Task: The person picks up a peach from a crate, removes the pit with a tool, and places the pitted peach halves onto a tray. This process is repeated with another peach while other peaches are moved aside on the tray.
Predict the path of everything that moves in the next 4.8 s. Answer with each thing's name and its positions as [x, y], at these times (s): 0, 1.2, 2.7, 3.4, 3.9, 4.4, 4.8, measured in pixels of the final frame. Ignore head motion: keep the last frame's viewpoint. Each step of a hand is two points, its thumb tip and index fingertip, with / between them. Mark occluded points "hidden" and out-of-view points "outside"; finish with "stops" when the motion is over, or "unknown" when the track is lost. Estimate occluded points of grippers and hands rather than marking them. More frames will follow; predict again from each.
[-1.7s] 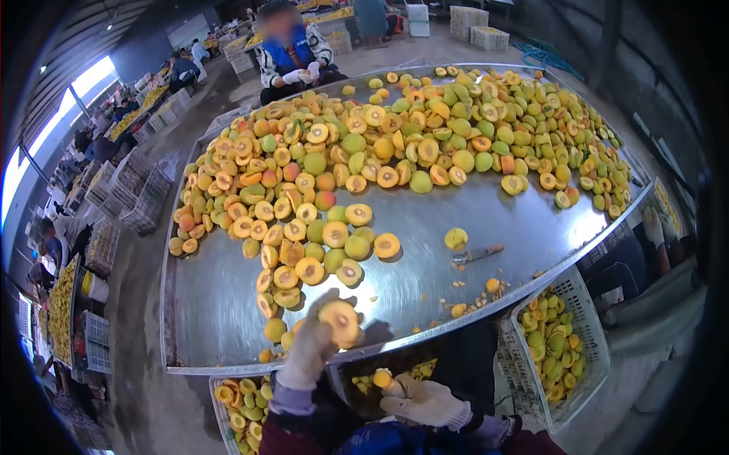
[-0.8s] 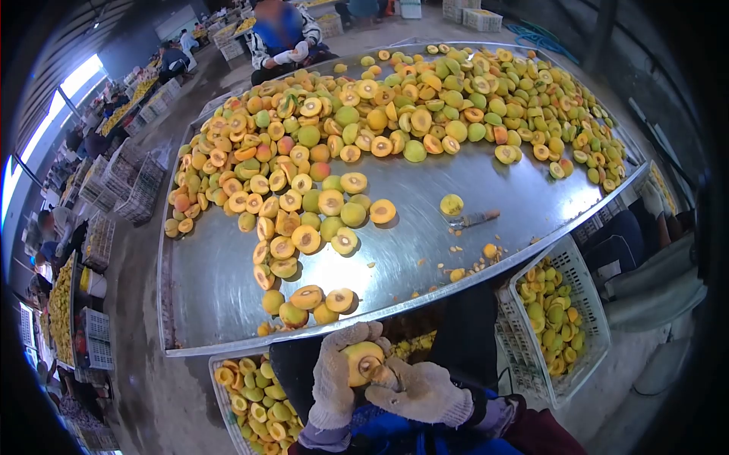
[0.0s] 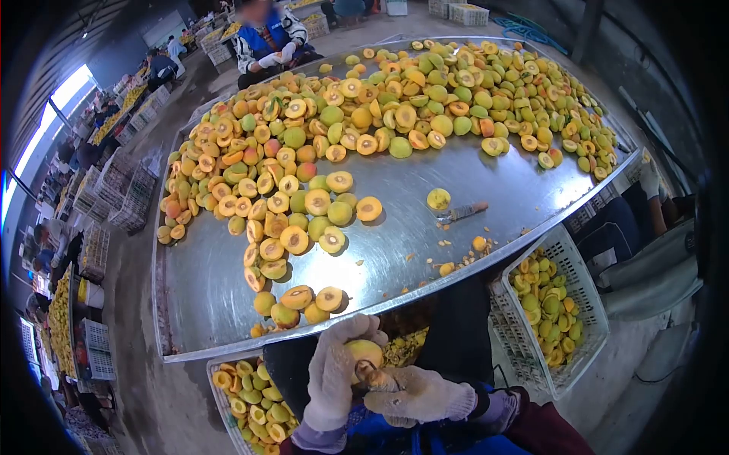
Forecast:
yellow-green peach half: [363, 358] [351, 365] hidden [338, 362] [326, 362] [311, 358] [300, 361]
left hand: [348, 353]/[361, 324] [332, 381]/[337, 337] [369, 358]/[366, 337] [341, 355]/[345, 343] [321, 358]/[333, 344] [304, 350]/[319, 338] [302, 357]/[314, 344]
right hand: [367, 402]/[367, 406] [357, 403]/[354, 395] [363, 404]/[371, 418] [351, 403]/[368, 419] [338, 406]/[346, 419] [316, 400]/[325, 405] [311, 404]/[330, 414]

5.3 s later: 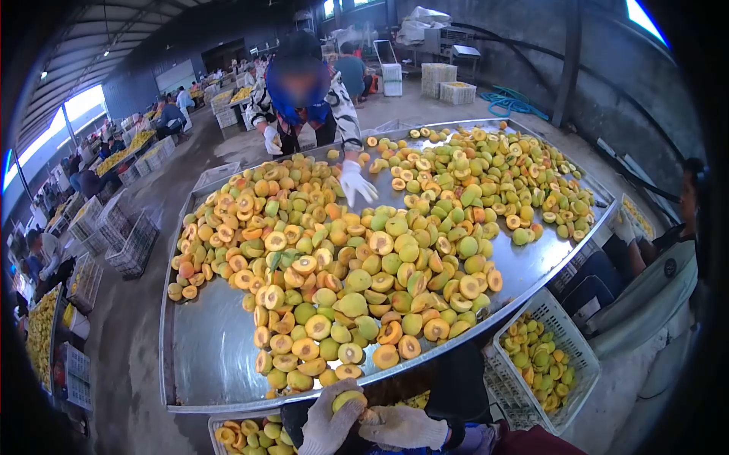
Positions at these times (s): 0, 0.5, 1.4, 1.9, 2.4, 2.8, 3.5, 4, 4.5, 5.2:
yellow-green peach half: [349, 403] [351, 403] [332, 413] [329, 412] [348, 419] [353, 421] [356, 422] [359, 420] [366, 409] [366, 398]
left hand: [358, 403]/[356, 386] [324, 389]/[352, 382] [330, 410]/[330, 392] [295, 405]/[321, 389] [314, 405]/[344, 392] [323, 425]/[346, 393] [335, 401]/[365, 395] [353, 399]/[371, 396] [373, 405]/[363, 387] [383, 395]/[378, 386]
right hand: [357, 431]/[367, 433] [363, 440]/[364, 415] [363, 420]/[359, 409] [351, 442]/[366, 424] [358, 443]/[370, 425] [366, 451]/[371, 436] [371, 450]/[370, 440] [372, 451]/[375, 445] [379, 436]/[377, 437] [381, 434]/[382, 442]

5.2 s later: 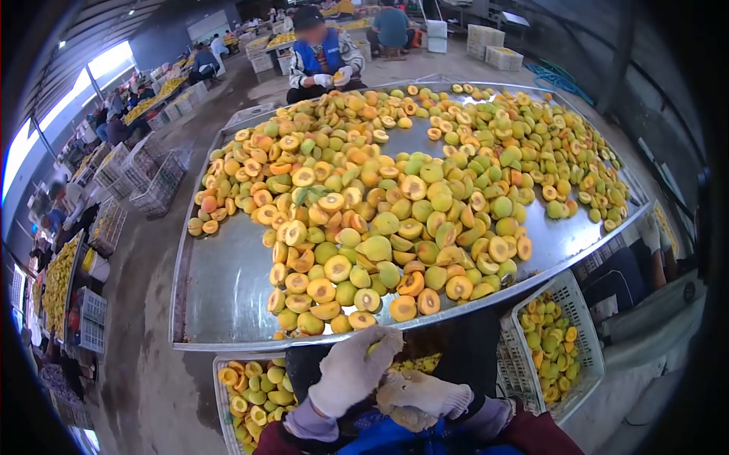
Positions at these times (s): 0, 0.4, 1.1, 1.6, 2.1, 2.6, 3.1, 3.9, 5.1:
metal pitting tool: hidden hidden [379, 387] [383, 385] [357, 379] [367, 361] [372, 362] [386, 366] [383, 374]
yellow-green peach half: [377, 350] [389, 355] [393, 372] [279, 384] hidden hidden hidden hidden hidden
orange peach half: [325, 311] [325, 311] [325, 311] [325, 311] [325, 311] [321, 288] [347, 344] [351, 350] [375, 360]
left hand: [395, 349]/[392, 339] [401, 352]/[403, 340] [363, 356]/[388, 349] [275, 378]/[271, 371] [327, 330]/[310, 309] [347, 312]/[321, 291] [317, 327]/[343, 315] [332, 352]/[357, 326] [360, 347]/[368, 331]
right hand: [386, 393]/[385, 402] [393, 396]/[398, 409] [389, 411]/[381, 419] [387, 413]/[389, 419] [361, 404]/[366, 414] [367, 388]/[373, 398] [364, 386]/[371, 377] [375, 383]/[381, 366] [373, 398]/[373, 402]

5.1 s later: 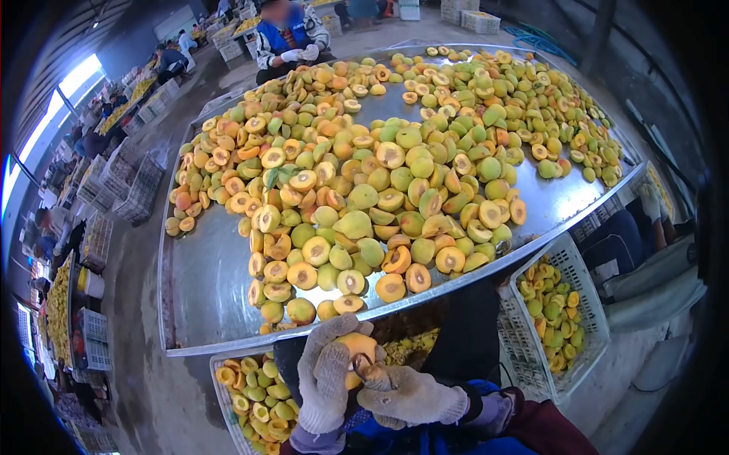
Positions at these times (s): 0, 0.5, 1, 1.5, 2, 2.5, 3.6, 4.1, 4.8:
metal pitting tool: [368, 371] [371, 380] [367, 383] [363, 387] [348, 385] [351, 363] [356, 362] [363, 370] [366, 365]
orange peach half: [355, 357] [354, 360] [345, 387] [309, 388] hidden hidden hidden hidden hidden
yellow peach half with red blush: [301, 311] [301, 311] [301, 311] [301, 311] [301, 311] hidden [340, 356] [347, 363] [346, 359]
left hand: [334, 346]/[346, 323] [352, 358]/[349, 330] [376, 392]/[366, 353] [311, 355]/[352, 336] [263, 403]/[260, 402] [309, 311]/[303, 300] [306, 343]/[341, 320] [341, 340]/[363, 325] [332, 336]/[365, 319]
right hand: [358, 399]/[360, 401] [360, 404]/[366, 409] [384, 420]/[378, 427] [382, 415]/[369, 425] [357, 417]/[367, 418] [364, 387]/[367, 391] [359, 386]/[358, 377] [362, 389]/[369, 371] [363, 391]/[374, 392]

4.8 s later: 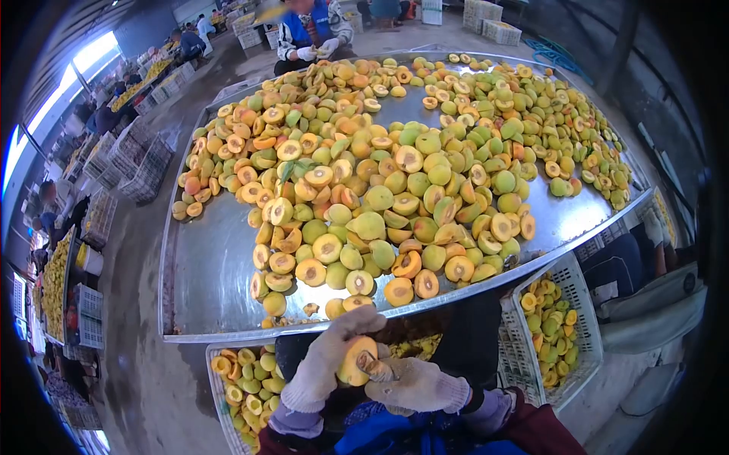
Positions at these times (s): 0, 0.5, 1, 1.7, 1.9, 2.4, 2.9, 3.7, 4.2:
metal pitting tool: [374, 367] [385, 371] [398, 375] [395, 377] [394, 378] [391, 379] [387, 379] [381, 379] [345, 395]
yellow peach half with red blush: [357, 361] [370, 356] [387, 360] [392, 369] [389, 356] [404, 363] [385, 369] [268, 394] hidden
left hand: [348, 339]/[377, 322] [384, 363]/[375, 330] [401, 366]/[403, 336] [408, 369]/[402, 339] [409, 358]/[395, 337] [397, 358]/[405, 337] [382, 366]/[389, 342] [245, 392]/[261, 380] [256, 441]/[245, 444]
right hand: [370, 393]/[379, 395] [381, 399]/[387, 405] [397, 381]/[393, 396] [397, 406]/[390, 423] [395, 408]/[388, 421] [394, 402]/[388, 420] [387, 412]/[396, 431] [381, 411]/[391, 413] [351, 418]/[357, 421]

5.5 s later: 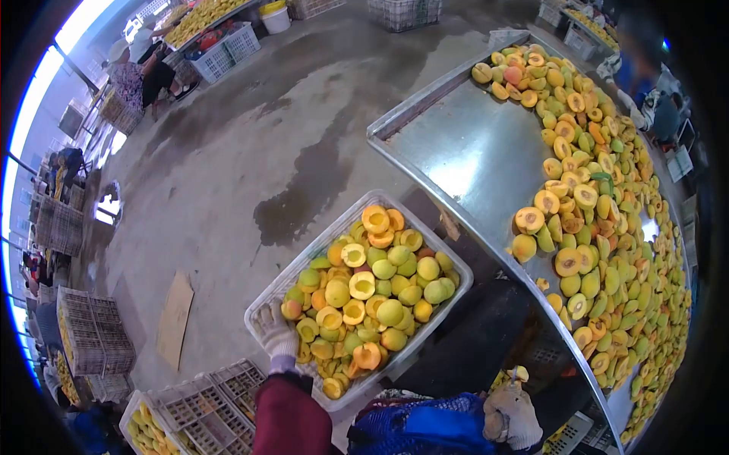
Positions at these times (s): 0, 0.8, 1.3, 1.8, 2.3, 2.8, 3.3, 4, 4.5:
metal pitting tool: [511, 379] [519, 385] [519, 384] [518, 381] [546, 370] [575, 330] [574, 327] hidden hidden
left hand: [290, 322]/[277, 303] [344, 374]/[334, 361] [374, 357]/[367, 337] [422, 309]/[415, 285] [440, 265]/[442, 252] [381, 217]/[371, 202] [387, 214]/[380, 198] unknown
right hand: [501, 399]/[494, 401] [501, 406]/[500, 412] [501, 406]/[498, 412] [498, 402]/[496, 408] [526, 385]/[524, 392] [560, 335]/[557, 338] [559, 334]/[554, 341] unknown

